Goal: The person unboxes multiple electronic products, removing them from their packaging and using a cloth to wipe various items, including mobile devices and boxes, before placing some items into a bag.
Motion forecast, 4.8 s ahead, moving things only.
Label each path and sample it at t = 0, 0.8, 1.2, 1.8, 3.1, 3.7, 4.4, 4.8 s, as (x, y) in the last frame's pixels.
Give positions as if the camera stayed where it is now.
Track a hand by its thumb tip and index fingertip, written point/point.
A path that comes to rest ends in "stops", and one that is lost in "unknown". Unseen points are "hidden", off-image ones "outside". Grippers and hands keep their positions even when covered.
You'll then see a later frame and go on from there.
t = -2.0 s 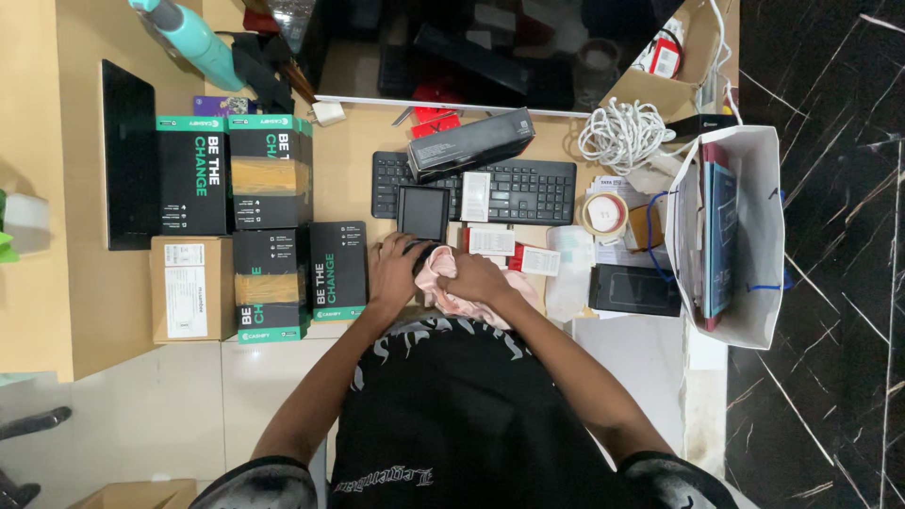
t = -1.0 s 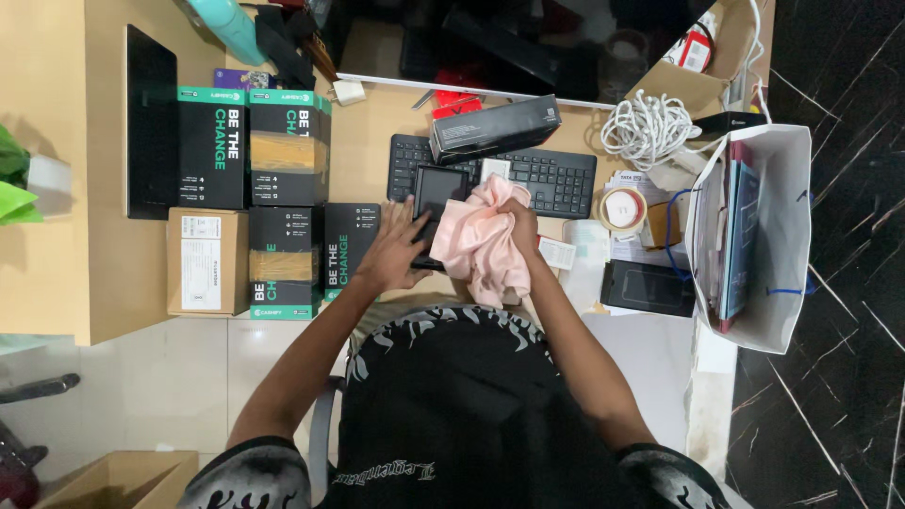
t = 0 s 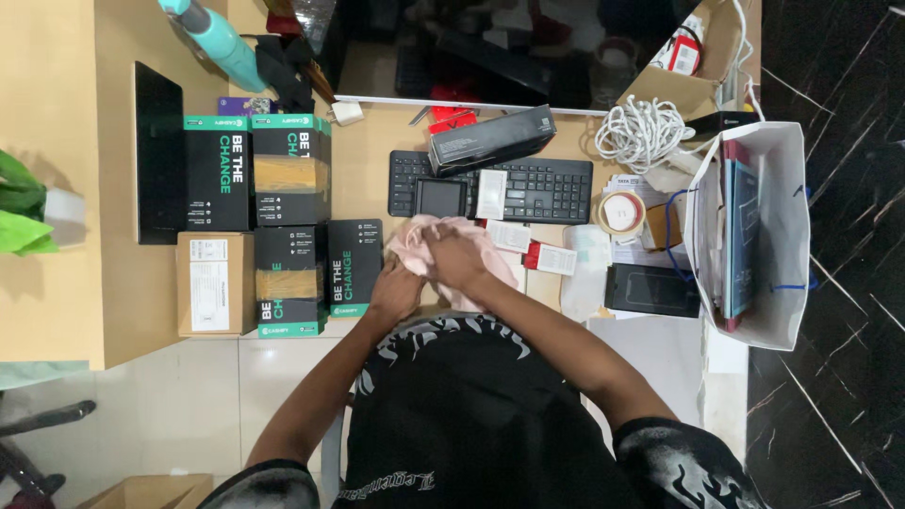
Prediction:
pink cloth: (450, 254) (495, 271) (607, 347) (632, 339) (475, 222) (514, 239) (493, 229) (545, 276)
black phone box base with brown tape: (440, 202) (441, 211) (439, 232) (439, 232) (439, 232) (436, 235) (428, 229) (448, 237)
black phone box lid with Big Impact print: (652, 290) (652, 290) (670, 292) (630, 269) (527, 228) (580, 239) (531, 241) (524, 245)
left hand: (420, 285)/(423, 266) (460, 268)/(451, 253) (648, 300)/(670, 262) (616, 288)/(624, 238) (521, 281)/(517, 218) (425, 243)/(426, 236) (421, 242)/(432, 238) (433, 241)/(416, 215)
right hand: (429, 267)/(428, 236) (516, 258)/(513, 245) (658, 349)/(656, 319) (680, 341)/(686, 307) (537, 232)/(526, 212) (597, 235)/(589, 226) (545, 233)/(562, 211) (530, 236)/(556, 207)

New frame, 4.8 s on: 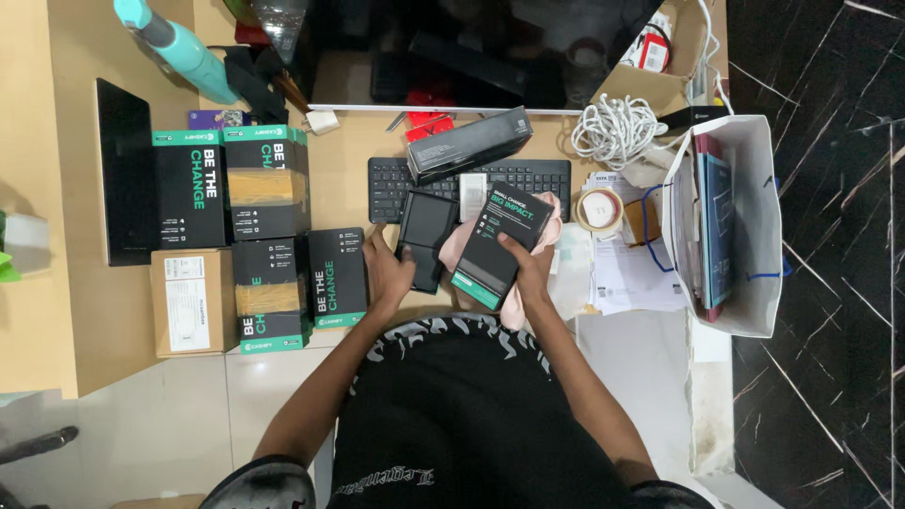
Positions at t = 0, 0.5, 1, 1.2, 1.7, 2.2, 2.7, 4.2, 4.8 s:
pink cloth: (520, 276) (500, 303) (513, 208) (467, 180) (467, 203) (530, 223) (560, 232) (519, 217) (419, 215)
black phone box base with brown tape: (424, 240) (400, 239) (400, 239) (400, 239) (400, 239) (400, 239) hidden hidden hidden
black phone box lid with Big Impact print: (501, 245) (460, 236) (422, 222) (447, 264) (449, 282) (414, 244) (430, 235) (429, 238) (407, 299)
left hand: (409, 245)/(390, 220) (472, 239)/(452, 204) (421, 219)/(404, 196) (434, 217)/(441, 199) (421, 219)/(454, 216) (436, 224)/(387, 190) (456, 237)/(398, 186) (456, 258)/(406, 197) (436, 251)/(401, 209)
right hand: (503, 236)/(528, 206) (485, 232)/(465, 224) (523, 201)/(532, 184) (455, 222)/(474, 176) (454, 261)/(456, 222) (577, 206)/(572, 199) (614, 223)/(617, 211) (551, 200)/(550, 190) (418, 277)/(405, 238)

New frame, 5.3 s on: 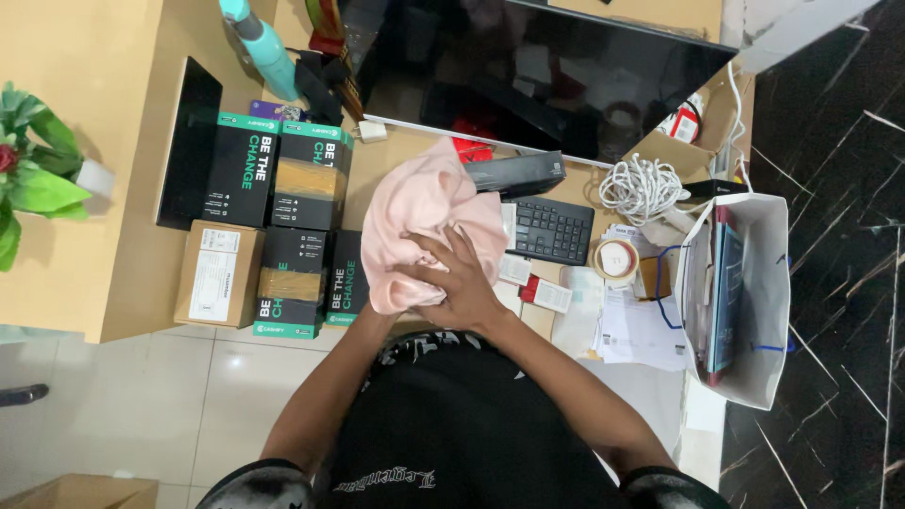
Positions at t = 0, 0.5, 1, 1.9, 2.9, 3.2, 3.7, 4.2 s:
pink cloth: (427, 226) (423, 239) (329, 145) (355, 182) (429, 239) (430, 240) (498, 236) (559, 251)
black phone box base with brown tape: hidden (380, 230) (253, 159) (206, 142) (277, 160) (281, 161) (290, 160) (305, 156)
left hand: (403, 231)/(427, 229) (342, 215)/(358, 195) (265, 197)/(216, 160) (250, 198)/(232, 166) (321, 213)/(308, 179) (324, 216)/(311, 185) (325, 219)/(310, 185) (356, 218)/(339, 184)
right hand: (415, 290)/(402, 255) (407, 211)/(408, 195) (303, 138)/(318, 139) (372, 139)/(384, 133) (449, 208)/(459, 199) (450, 210)/(463, 201) (532, 210)/(537, 199) (606, 237)/(609, 225)

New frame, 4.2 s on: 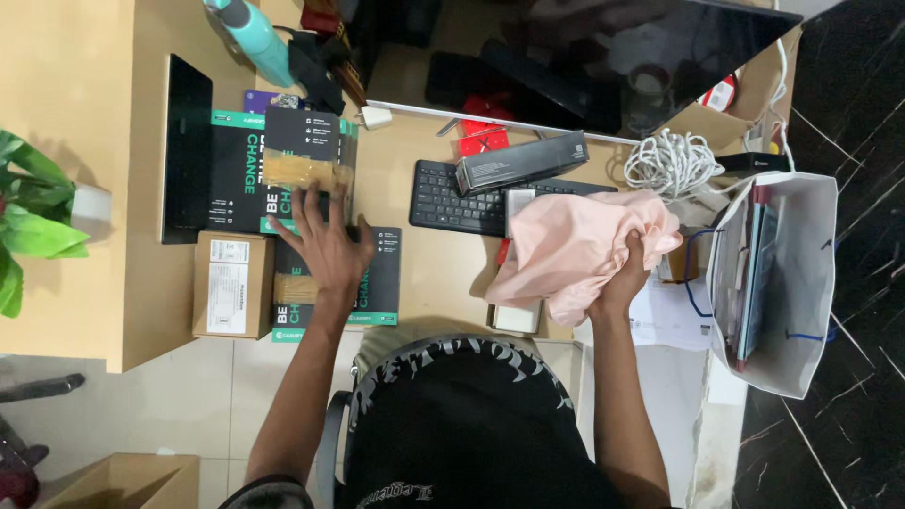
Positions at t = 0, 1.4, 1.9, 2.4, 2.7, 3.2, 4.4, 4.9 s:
pink cloth: (580, 249) (501, 209) (564, 203) (479, 274) (557, 180) (455, 284) (510, 231) (489, 251)
long grey cardboard box with red ends: (522, 161) hidden (476, 228) (494, 146) (498, 167) (526, 209) (457, 245) (445, 259)
left hand: (361, 224)/(341, 190) (469, 239)/(431, 182) (452, 287)/(434, 211) (488, 227)/(434, 167) (502, 250)/(446, 189) (484, 281)/(469, 200) (419, 260)/(446, 229) (416, 255)/(435, 250)
right hand: (632, 236)/(636, 219) (471, 253)/(471, 211) (557, 179)/(558, 165) (497, 236)/(478, 223) (530, 208)/(521, 191) (501, 211)/(485, 197) (499, 239)/(504, 212) (454, 244)/(451, 219)

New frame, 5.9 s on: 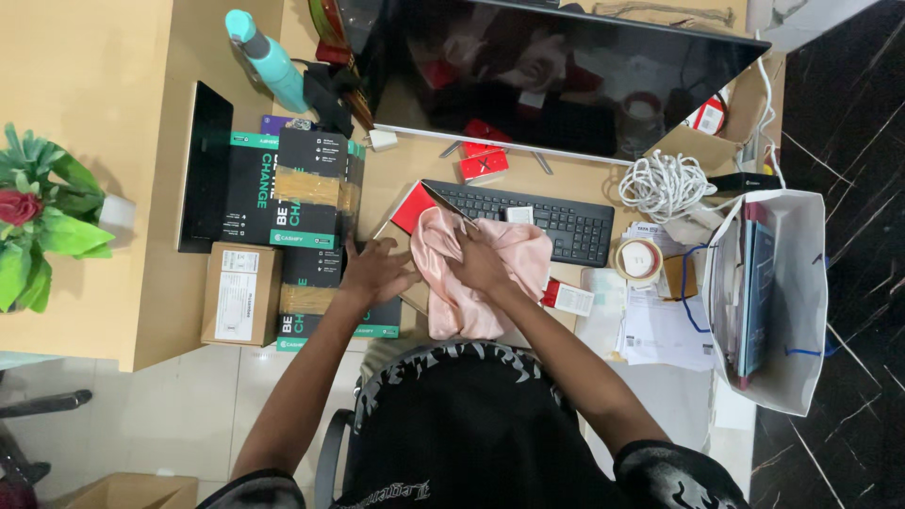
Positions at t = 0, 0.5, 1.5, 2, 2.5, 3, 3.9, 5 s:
pink cloth: (478, 271) (481, 272) (487, 281) (479, 261) (483, 287) (728, 279) (630, 251) (613, 255)
long grey cardboard box with red ends: (413, 243) (407, 236) (421, 242) (415, 237) (422, 219) (440, 230) (459, 232) (453, 230)
small red and white box: hidden hidden hidden hidden hidden (533, 277) (533, 277) (517, 259)
left hand: (415, 277)/(407, 260) (421, 262)/(407, 220) (400, 234)/(380, 198) (427, 217)/(392, 174) (404, 187)/(411, 163) (472, 245)/(479, 223) (467, 307)/(460, 276) (522, 286)/(510, 254)
right hand: (452, 257)/(459, 226) (460, 251)/(462, 240) (479, 280)/(491, 256) (441, 254)/(440, 223) (518, 295)/(518, 276) (778, 278)/(777, 260) (573, 264)/(635, 239) (611, 273)/(634, 247)

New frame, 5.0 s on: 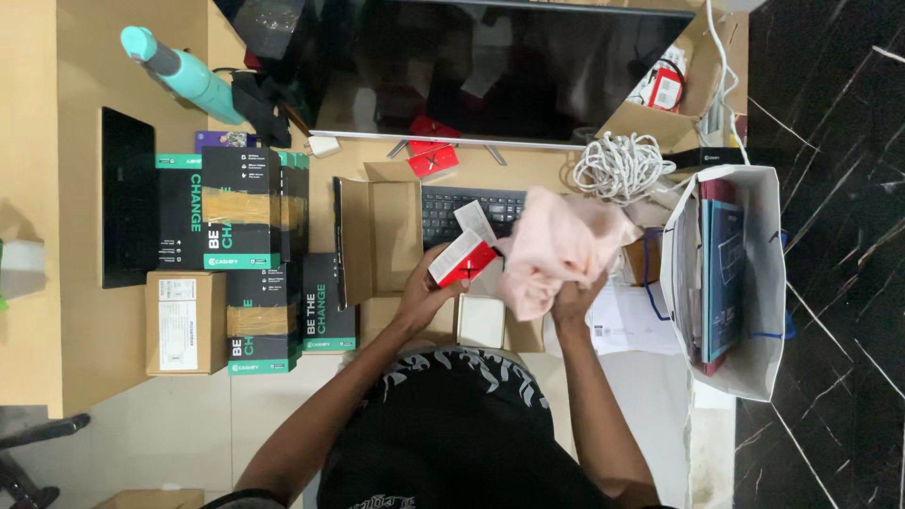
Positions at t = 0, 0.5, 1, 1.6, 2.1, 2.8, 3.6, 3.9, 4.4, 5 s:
pink cloth: (560, 247) (491, 232) (491, 242) (543, 250) (599, 261) (624, 269) (441, 256) (417, 254) (435, 253) (390, 282)
small red and white box: (461, 260) (443, 272) (442, 254) (410, 269) (412, 282) (375, 290) (375, 290) (375, 290) hidden hidden
small red and white box: (474, 221) (474, 221) (474, 221) (474, 221) (474, 221) (474, 221) hidden hidden (411, 250) (363, 264)
left hand: (469, 288)/(457, 255) (449, 286)/(456, 260) (455, 273)/(435, 237) (400, 281)/(414, 253) (407, 335)/(418, 268) (453, 280)/(443, 244) (465, 304)/(450, 246) (433, 300)/(416, 246) (424, 292)/(401, 233) (378, 301)/(339, 262)
right hand: (559, 266)/(581, 237) (504, 227)/(497, 214) (485, 260)/(490, 245) (563, 248)/(581, 238) (636, 263)/(653, 254) (666, 279)/(656, 254) (460, 264)/(473, 222) (430, 278)/(439, 246) (415, 264)/(414, 241) (364, 268)/(360, 240)

